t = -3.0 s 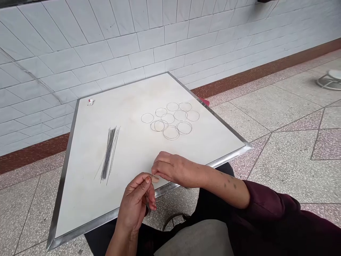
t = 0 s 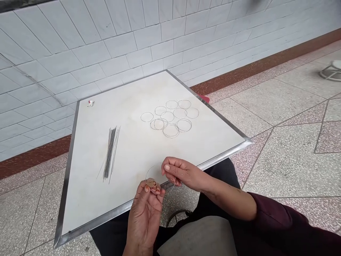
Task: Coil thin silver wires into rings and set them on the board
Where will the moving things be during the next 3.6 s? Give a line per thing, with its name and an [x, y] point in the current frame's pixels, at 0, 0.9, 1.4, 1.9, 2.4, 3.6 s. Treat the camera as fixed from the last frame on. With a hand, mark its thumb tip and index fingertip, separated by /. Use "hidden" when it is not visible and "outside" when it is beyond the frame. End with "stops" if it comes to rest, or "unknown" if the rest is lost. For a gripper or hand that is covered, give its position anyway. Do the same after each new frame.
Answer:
thin silver wire ring: [157, 178] [148, 172] [149, 172] [150, 178] [153, 183] [161, 181]
left hand: [150, 184]/[149, 190] [141, 183]/[137, 185] [142, 182]/[139, 185] [143, 189]/[139, 189] [146, 189]/[145, 190] [157, 186]/[157, 189]
right hand: [165, 164]/[163, 175] [163, 181]/[160, 180] [160, 182]/[159, 185] [164, 175]/[162, 176] [166, 174]/[161, 174] [163, 174]/[158, 173]

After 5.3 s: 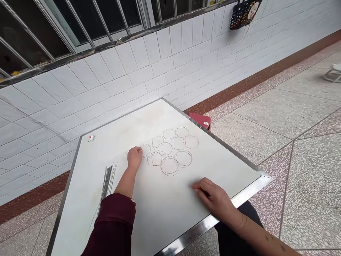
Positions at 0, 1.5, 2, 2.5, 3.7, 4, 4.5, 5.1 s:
thin silver wire: hidden hidden hidden [98, 218] outside outside outside outside
right hand: [199, 189]/[193, 190] [196, 192]/[193, 190] [197, 194]/[194, 191] [197, 194]/[195, 191] outside/[147, 242] outside outside outside

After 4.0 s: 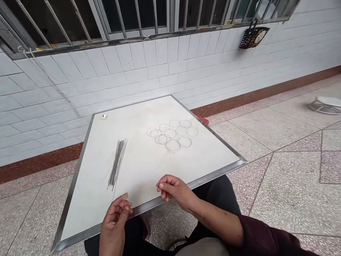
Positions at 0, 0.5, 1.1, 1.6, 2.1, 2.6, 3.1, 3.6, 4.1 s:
thin silver wire: [156, 191] [165, 188] [169, 189] [157, 194] [155, 192] [155, 194] [158, 197] [169, 216] [172, 221]
left hand: [131, 205]/[127, 198] [136, 205]/[132, 194] [151, 196]/[153, 189] [148, 195]/[150, 189] [140, 192]/[141, 187] [140, 194]/[141, 188] [147, 196]/[145, 193] [151, 203]/[162, 208] [160, 214]/[167, 215]
right hand: [158, 186]/[158, 187] [162, 188]/[158, 191] [163, 193]/[157, 193] [164, 190]/[159, 192] [165, 187]/[160, 188] [174, 183]/[163, 178] [175, 186]/[163, 178] [177, 187]/[162, 196] [178, 198]/[165, 193]

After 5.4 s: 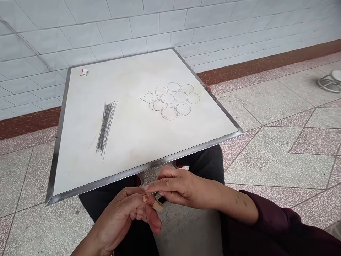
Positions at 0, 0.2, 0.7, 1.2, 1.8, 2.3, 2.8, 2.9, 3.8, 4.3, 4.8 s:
thin silver wire: [159, 207] [159, 207] [162, 207] [164, 205] [168, 204] [173, 206] [172, 202] [172, 202] [170, 198] [163, 191] [155, 188]
left hand: [151, 196]/[161, 211] [151, 196]/[161, 209] [155, 195]/[167, 202] [157, 189]/[165, 201] [162, 193]/[168, 201] [166, 199]/[168, 203] [160, 197]/[160, 197] [160, 197]/[161, 199] [159, 198]/[159, 207] [154, 195]/[154, 199] [144, 194]/[143, 184]
right hand: [162, 197]/[145, 190] [161, 196]/[147, 192] [160, 193]/[155, 193] [161, 192]/[154, 191] [161, 190]/[156, 192] [163, 193]/[160, 196] [161, 187]/[157, 191] [163, 187]/[157, 192] [164, 180]/[162, 185] [160, 175]/[162, 177] [164, 174]/[164, 178]

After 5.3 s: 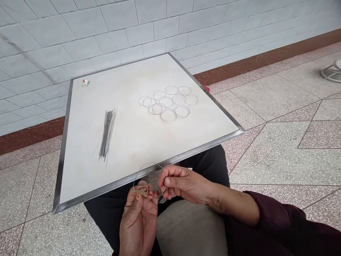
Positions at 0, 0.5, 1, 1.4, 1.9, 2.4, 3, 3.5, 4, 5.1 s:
thin silver wire: [149, 181] [150, 173] [155, 170] [156, 168] [151, 167] [150, 170] [149, 173] [150, 174] [153, 176] [172, 193]
left hand: [142, 192]/[141, 196] [143, 183]/[141, 184] [145, 181]/[147, 178] [148, 179]/[148, 177] [145, 179]/[144, 181] [143, 180]/[140, 182] [140, 182]/[135, 183] [144, 183]/[139, 185] [147, 185]/[143, 187] [164, 195]/[166, 193]
right hand: [164, 182]/[162, 186] [160, 192]/[157, 183] [155, 190]/[154, 184] [157, 188]/[157, 185] [158, 181]/[157, 181] [159, 182]/[161, 181] [165, 175]/[165, 174] [165, 174]/[164, 172] [167, 169]/[168, 170] [162, 191]/[158, 193]

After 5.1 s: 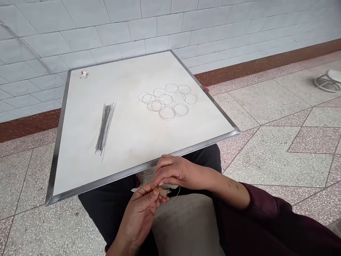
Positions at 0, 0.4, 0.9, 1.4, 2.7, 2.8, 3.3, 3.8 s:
thin silver wire: [168, 187] [168, 190] [168, 187] [168, 188] [166, 191] stops
left hand: [159, 188]/[162, 187] [161, 189]/[163, 188] [157, 186]/[159, 188] [157, 186]/[155, 189] [156, 189]/[153, 191] [156, 189]/[153, 191] [157, 190]/[155, 194] [156, 189]/[154, 193]
right hand: [158, 184]/[154, 186] [159, 186]/[157, 188] [160, 180]/[159, 183] [159, 185]/[155, 184] [158, 189]/[157, 188] stops

